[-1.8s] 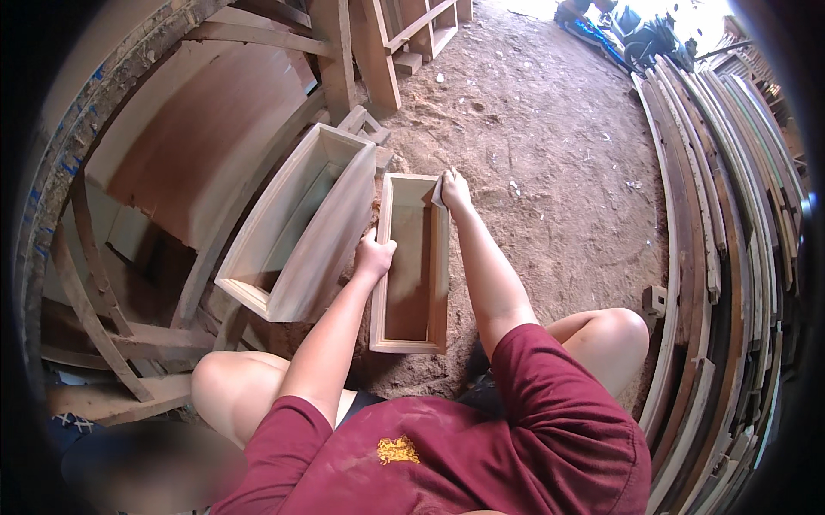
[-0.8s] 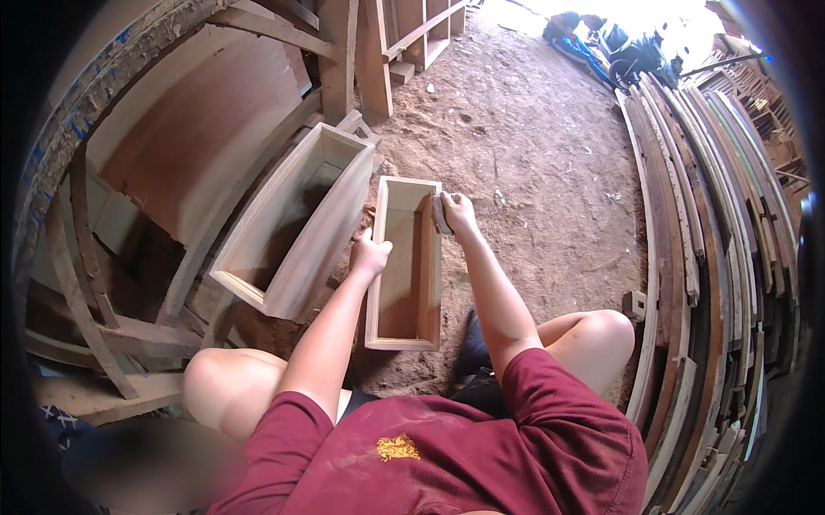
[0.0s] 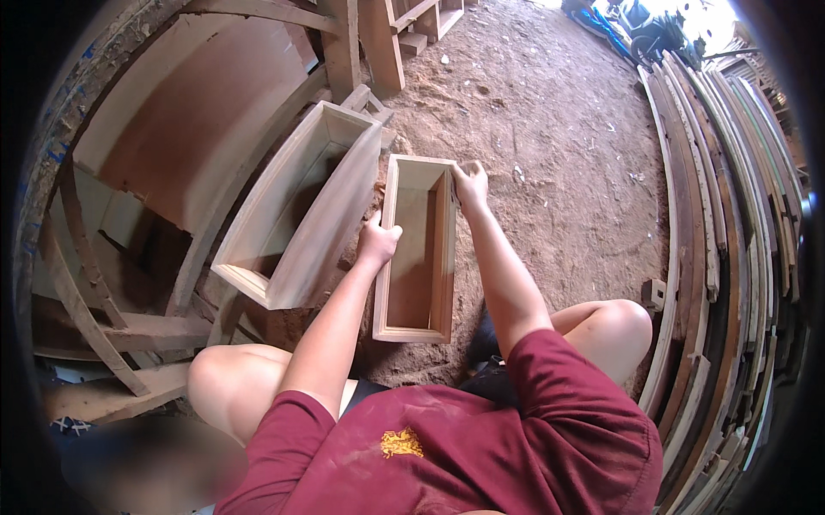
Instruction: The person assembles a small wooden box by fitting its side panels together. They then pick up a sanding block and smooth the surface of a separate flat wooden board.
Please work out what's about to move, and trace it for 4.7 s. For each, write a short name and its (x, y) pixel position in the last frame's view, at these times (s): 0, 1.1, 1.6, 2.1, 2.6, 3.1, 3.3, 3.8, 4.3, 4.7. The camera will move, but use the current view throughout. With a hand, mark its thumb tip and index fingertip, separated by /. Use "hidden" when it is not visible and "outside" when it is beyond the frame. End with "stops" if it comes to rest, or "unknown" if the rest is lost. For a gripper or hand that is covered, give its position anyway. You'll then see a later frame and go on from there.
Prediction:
gray sanding block: (458, 184) (454, 173) (452, 173) (452, 179) (450, 186) (455, 192) (455, 176) (455, 227) (454, 300) (456, 201)
left hand: (396, 229)/(386, 216) (395, 225)/(393, 211) (398, 227)/(392, 208) (395, 227)/(386, 207) (395, 228)/(390, 210) (395, 227)/(388, 209) (397, 226)/(393, 208) (399, 223)/(396, 207) (401, 221)/(390, 197) (402, 225)/(388, 201)
right hand: (452, 163)/(458, 168) (455, 154)/(465, 160) (458, 154)/(467, 157) (455, 158)/(463, 162) (454, 162)/(463, 165) (455, 167)/(467, 164) (458, 154)/(470, 153) (459, 204)/(474, 198) (454, 282)/(469, 266) (458, 181)/(469, 182)

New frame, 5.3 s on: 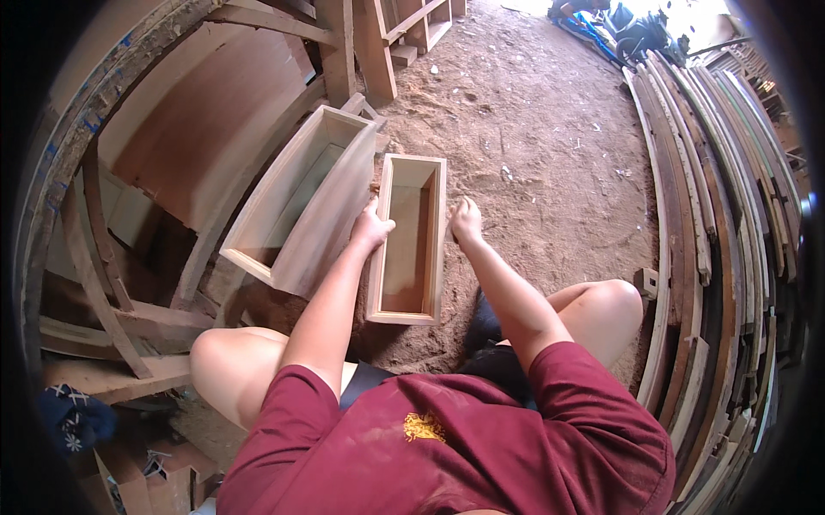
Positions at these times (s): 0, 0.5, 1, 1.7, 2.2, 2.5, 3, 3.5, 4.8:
small rectangular wooden box frame: (409, 238) (402, 270) stops
gray sanding block: (454, 219) (514, 226) (483, 243) (482, 229) stops
left hand: (395, 221)/(379, 195) (400, 249)/(421, 221) (414, 251)/(405, 237) (422, 254)/(411, 242) stops
right hand: (468, 196)/(470, 192) (509, 202)/(503, 206) (480, 232)/(485, 231) (483, 212)/(491, 212) (486, 220)/(490, 212) (486, 220)/(491, 217) (483, 215)/(490, 213) (483, 219)/(488, 219) (483, 220)/(484, 218)

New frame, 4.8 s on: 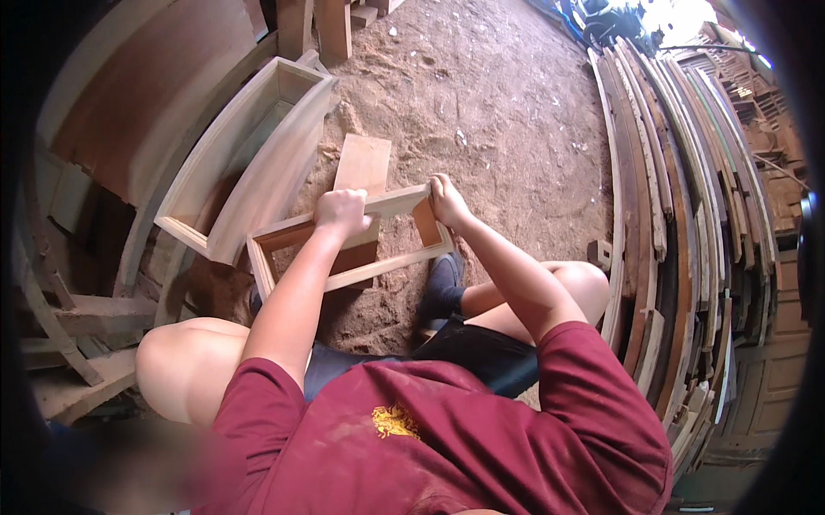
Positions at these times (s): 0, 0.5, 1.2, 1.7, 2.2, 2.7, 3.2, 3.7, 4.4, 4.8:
small rectangular wooden box frame: (352, 241) (352, 242) (350, 243) (353, 241) (351, 242) (351, 244) (348, 243) (347, 243) (370, 232) (331, 218)
gray sanding block: (434, 198) (436, 205) (438, 209) (435, 197) (431, 196) (428, 192) (436, 210) (438, 206) (516, 151) (522, 145)
left hand: (371, 217)/(358, 205) (369, 221)/(356, 208) (372, 219)/(355, 207) (380, 219)/(357, 208) (380, 217)/(354, 206) (378, 218)/(353, 207) (378, 219)/(352, 207) (381, 208)/(359, 175) (382, 224)/(351, 231) (301, 183)/(286, 212)
right hand: (436, 184)/(436, 181) (437, 186)/(436, 182) (438, 192)/(439, 183) (431, 181)/(436, 170) (426, 181)/(433, 168) (424, 178)/(431, 168) (434, 201)/(441, 186) (440, 209)/(439, 201) (500, 141)/(500, 133) (504, 135)/(520, 144)

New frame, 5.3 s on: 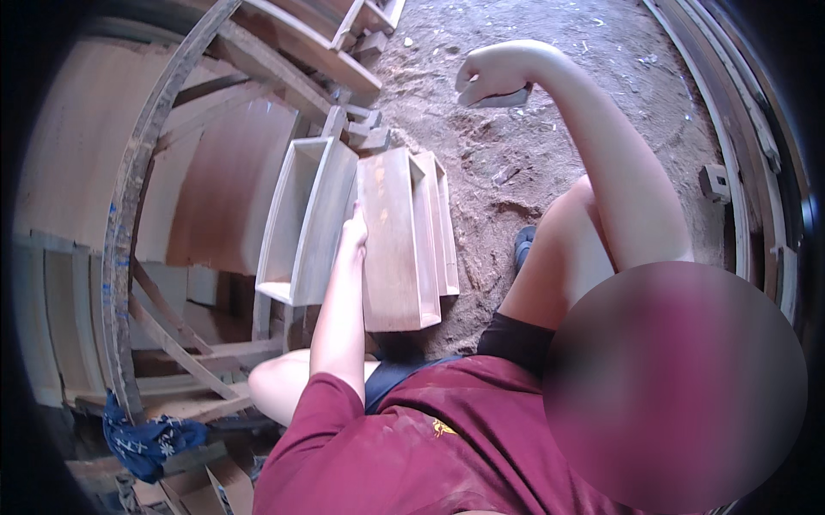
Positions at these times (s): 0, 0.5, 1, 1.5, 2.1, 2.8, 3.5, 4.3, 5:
small rectangular wooden box frame: (397, 241) (401, 223) (405, 239) (407, 243) (409, 249) stops
gray sanding block: (498, 98) (451, 124) (423, 199) (414, 212) (437, 170) (433, 164) (436, 195) (414, 169) (422, 230)
left hand: (354, 203)/(374, 211) (380, 214)/(365, 217) (397, 248)/(378, 254) (391, 231)/(374, 232) (397, 237)/(382, 230) (395, 236)/(382, 239) stops
right hand: (468, 105)/(474, 98) (457, 137)/(447, 119) (432, 202)/(424, 196) (420, 218)/(410, 215) (423, 191)/(438, 152) (409, 185)/(430, 143) (424, 231)/(432, 178) (389, 195)/(411, 147) (430, 250)/(415, 220)

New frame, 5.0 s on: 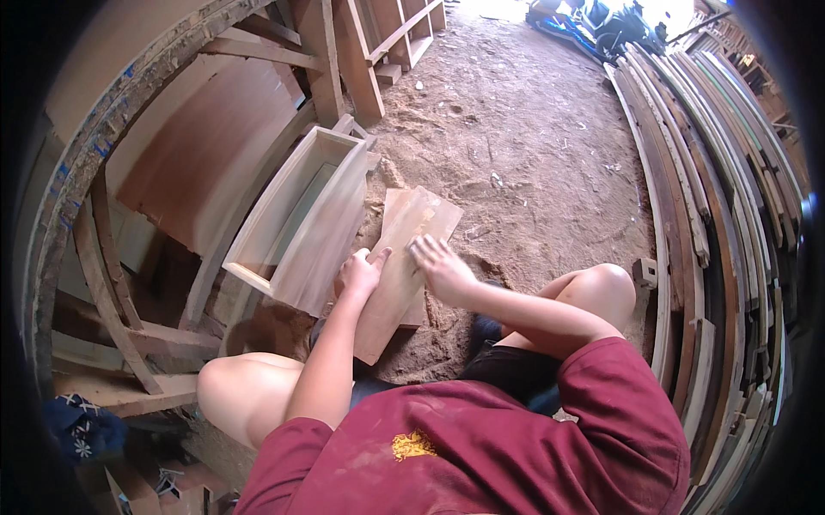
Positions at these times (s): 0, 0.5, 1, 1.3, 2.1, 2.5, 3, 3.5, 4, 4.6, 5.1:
gray sanding block: (420, 255) (400, 269) (427, 230) (408, 284) (421, 239) (422, 259) (410, 273) (424, 255) (420, 254) (403, 216) (415, 236)
left hand: (391, 250)/(364, 251) (378, 244)/(369, 259) (376, 242)/(370, 259) (375, 243)/(369, 260) (375, 242)/(378, 262) (392, 248)/(377, 263) (392, 243)/(368, 249) (394, 237)/(381, 247) (391, 238)/(372, 242) (392, 277)/(359, 257) (407, 259)/(368, 239)
right hand: (422, 275)/(416, 244) (400, 298)/(397, 253) (427, 263)/(422, 220) (428, 334)/(401, 288) (429, 254)/(415, 234) (437, 283)/(425, 267) (426, 299)/(409, 278) (417, 233)/(411, 228) (429, 243)/(409, 225) (416, 226)/(409, 220) (434, 270)/(412, 240)

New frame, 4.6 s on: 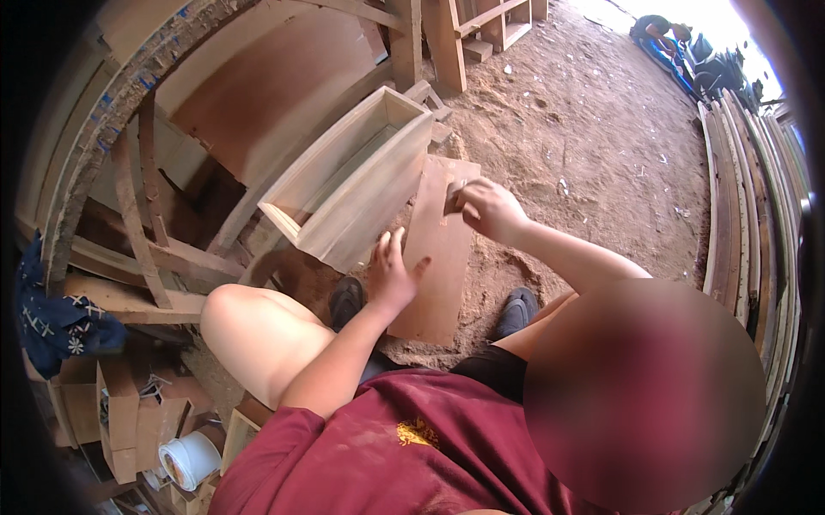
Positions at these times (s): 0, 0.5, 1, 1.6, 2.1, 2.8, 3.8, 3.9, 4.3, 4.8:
gray sanding block: (455, 198) (463, 221) (459, 230) (451, 257) (472, 203) (460, 209) (438, 261) (464, 209) (467, 204) (442, 245)
left hand: (427, 256)/(400, 226) (448, 242)/(416, 210) (436, 239)/(419, 212) (427, 231)/(416, 224) stops
right hand: (466, 212)/(461, 204) (472, 261)/(459, 225) (475, 267)/(458, 225) (471, 287)/(443, 246) (478, 241)/(466, 197) (471, 235)/(456, 202) (460, 301)/(436, 247) (469, 244)/(463, 196) (477, 239)/(471, 191) (458, 293)/(441, 234)

